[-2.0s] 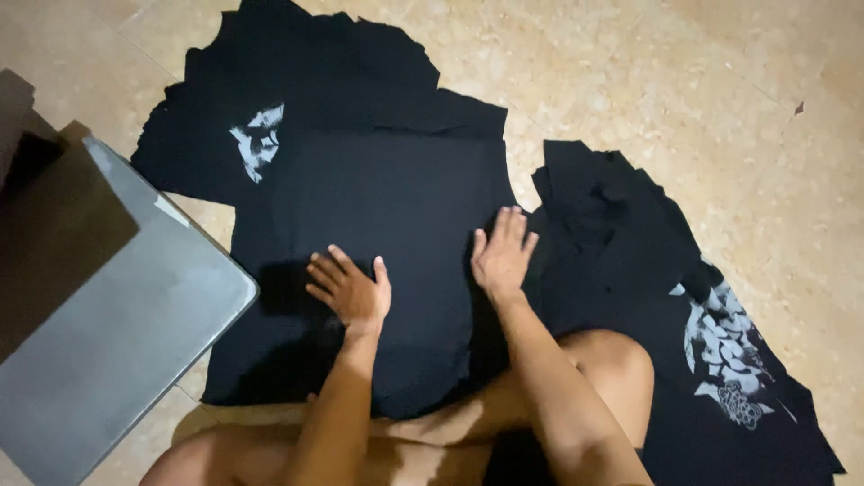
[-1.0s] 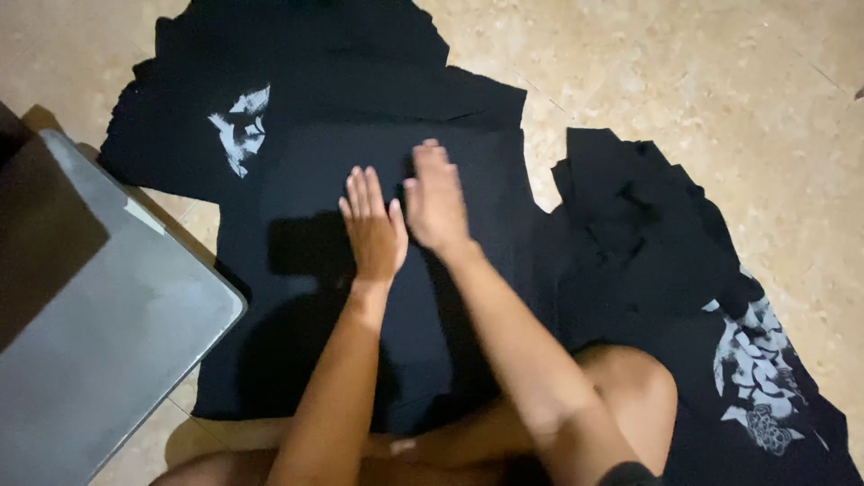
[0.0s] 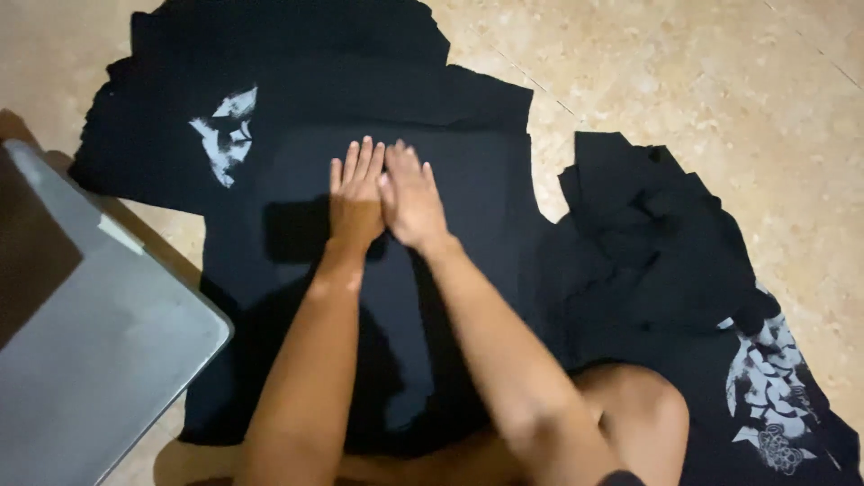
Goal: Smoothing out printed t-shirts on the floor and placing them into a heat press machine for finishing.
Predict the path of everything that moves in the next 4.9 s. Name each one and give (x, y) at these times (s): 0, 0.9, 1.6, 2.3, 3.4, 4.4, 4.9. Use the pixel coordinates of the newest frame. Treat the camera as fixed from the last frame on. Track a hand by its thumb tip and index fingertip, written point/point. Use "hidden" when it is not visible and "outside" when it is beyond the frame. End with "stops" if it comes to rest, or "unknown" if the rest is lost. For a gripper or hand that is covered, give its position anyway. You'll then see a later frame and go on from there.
left hand: (384, 176)/(381, 146) (403, 185)/(396, 139) (401, 201)/(398, 165) (421, 258)/(401, 223) (506, 210)/(502, 215) (512, 206)/(514, 197) (521, 200)/(514, 199)
right hand: (380, 178)/(387, 148) (400, 185)/(412, 148) (405, 197)/(408, 163) (490, 187)/(491, 175) (502, 137)/(507, 140) (513, 132)/(518, 132) (520, 127)/(526, 134)

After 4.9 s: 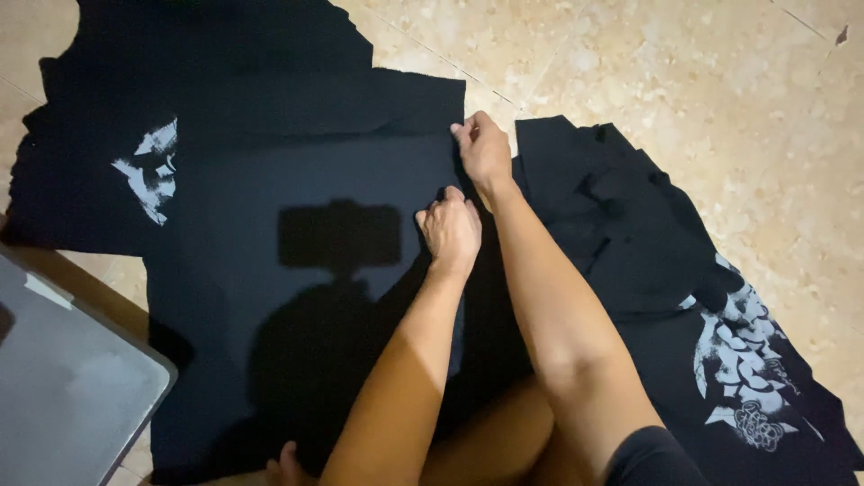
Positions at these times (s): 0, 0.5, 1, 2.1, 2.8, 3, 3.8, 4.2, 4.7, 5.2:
plain black t-shirt panel: (311, 263) (308, 269) (307, 270) (335, 270) (336, 272) (330, 268) (319, 275) (325, 280) (317, 293) (324, 306)
left hand: (467, 203)/(461, 203) (468, 212)/(454, 195) (457, 210)/(450, 190) (454, 204)/(462, 199) (456, 208)/(468, 211) (462, 218)/(469, 214) (329, 196)/(303, 159) (263, 194)/(221, 164) (339, 299)/(314, 269) (271, 334)/(217, 325)
right hand: (455, 128)/(464, 134) (459, 186)/(466, 201) (458, 180)/(465, 184) (446, 167)/(448, 157) (454, 133)/(446, 127) (449, 126)/(450, 128) (349, 182)/(364, 145) (396, 168)/(425, 135) (358, 298)/(367, 258) (444, 289)/(470, 261)

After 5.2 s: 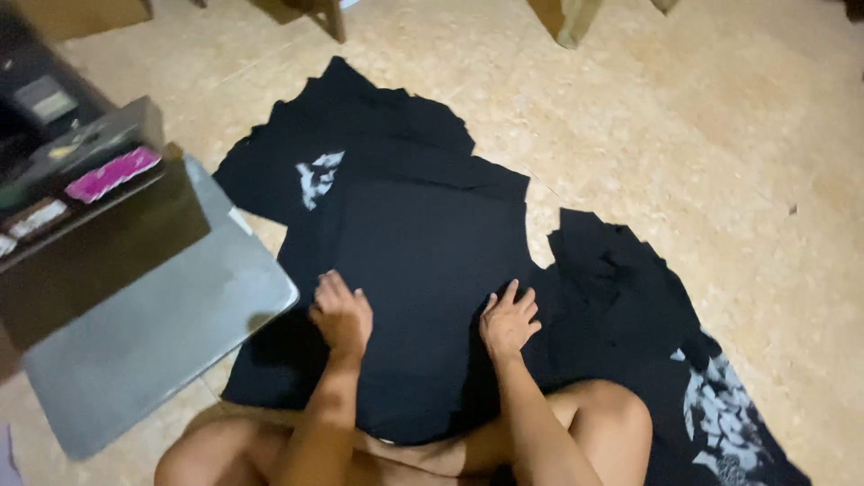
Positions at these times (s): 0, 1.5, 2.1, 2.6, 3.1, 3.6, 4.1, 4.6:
plain black t-shirt panel: (405, 283) (477, 295) (473, 331) (325, 370) (197, 398) (116, 415) (123, 367) (136, 349)
left hand: (359, 295)/(332, 272) (370, 274)/(378, 293) (312, 335)/(324, 333) (127, 409)/(165, 395) outside/(24, 469) outside outside outside/(15, 437)
right hand: (493, 296)/(516, 282) (606, 279)/(588, 294) (638, 277)/(618, 276) (457, 279)/(448, 280) (291, 278)/(312, 264) (228, 280)/(236, 298) (216, 256)/(234, 269) (224, 250)/(244, 256)

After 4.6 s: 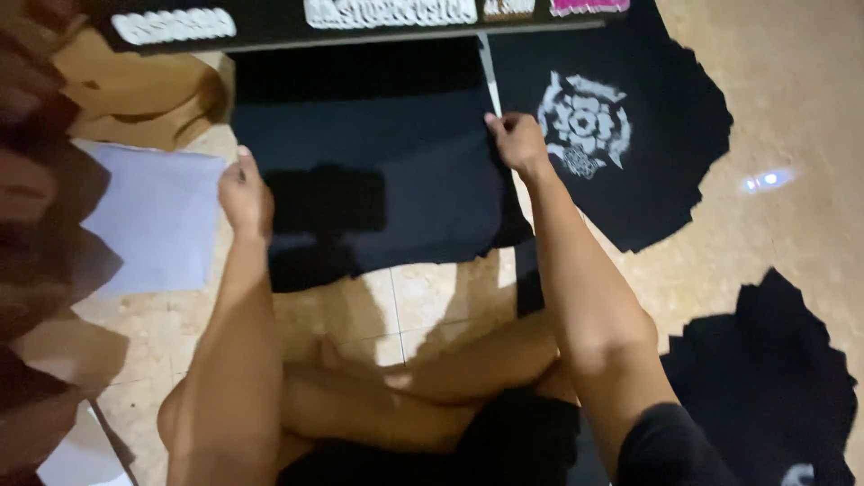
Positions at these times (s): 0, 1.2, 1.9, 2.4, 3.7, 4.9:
plain black t-shirt panel: (375, 159) (391, 156) (379, 156) (390, 149) (391, 154) (387, 144)
left hand: (243, 149)/(259, 174) (322, 143)/(294, 109) (359, 211)/(316, 176) (341, 214)/(295, 178) (352, 201)/(307, 172) (332, 231)/(296, 171)
right hand: (487, 117)/(491, 132) (451, 131)/(458, 103) (463, 154)/(488, 130) (519, 167)/(543, 151) (402, 219)/(418, 170) (446, 221)/(447, 166)

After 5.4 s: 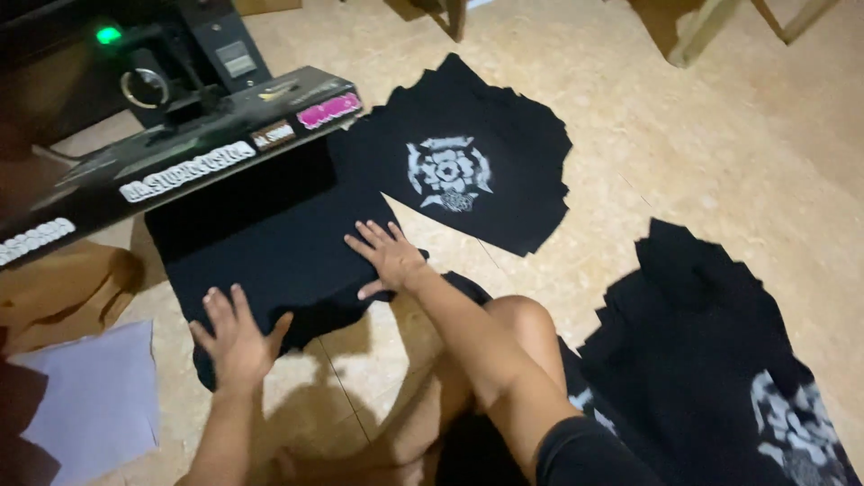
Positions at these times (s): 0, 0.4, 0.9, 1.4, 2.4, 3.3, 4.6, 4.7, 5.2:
black t-shirt panel with white emblem: (466, 155) (466, 155) (461, 155) (468, 118) (477, 112) (481, 158) (479, 167) stops
left hand: (292, 317)/(235, 288) (409, 268)/(397, 235) (468, 254)/(464, 243) (450, 171)/(439, 145) (487, 232)/(493, 213) (465, 251)/(470, 245) (282, 266)/(274, 277) (239, 202)/(241, 211) outside
right hand: (358, 299)/(344, 236) (486, 213)/(489, 211) (476, 245)/(478, 237) (540, 107)/(537, 103) (519, 104)/(518, 107) (482, 231)/(486, 232) (229, 234)/(254, 242) (159, 173)/(191, 181) outside

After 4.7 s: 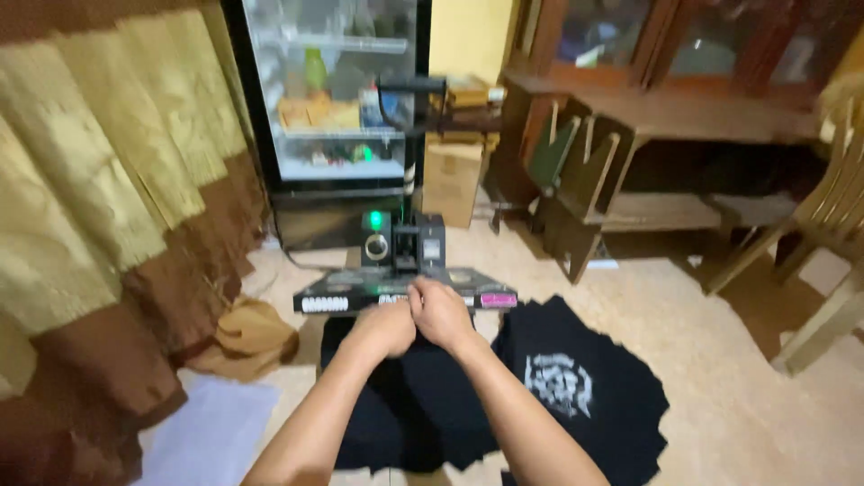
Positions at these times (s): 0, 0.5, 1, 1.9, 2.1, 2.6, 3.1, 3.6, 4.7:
sticker-covered heat press lid with handle: (402, 283) (402, 283) (414, 306) (399, 342) (399, 342) (407, 366) (402, 376) (404, 341) (400, 346)
left hand: (417, 322)/(411, 328) (391, 118)/(396, 78) (401, 135)/(401, 137) (401, 403)/(396, 398) (400, 413)/(393, 412) (400, 413)/(401, 430) (395, 426)/(397, 439) (398, 432)/(400, 433) (397, 437)/(399, 435)
right hand: (408, 289)/(414, 299) (411, 129)/(414, 89) (413, 129)/(417, 134) (404, 406)/(421, 395) (408, 403)/(422, 406) (421, 423)/(418, 433) (413, 436)/(411, 443) (417, 422)/(415, 428) (410, 428)/(411, 432)

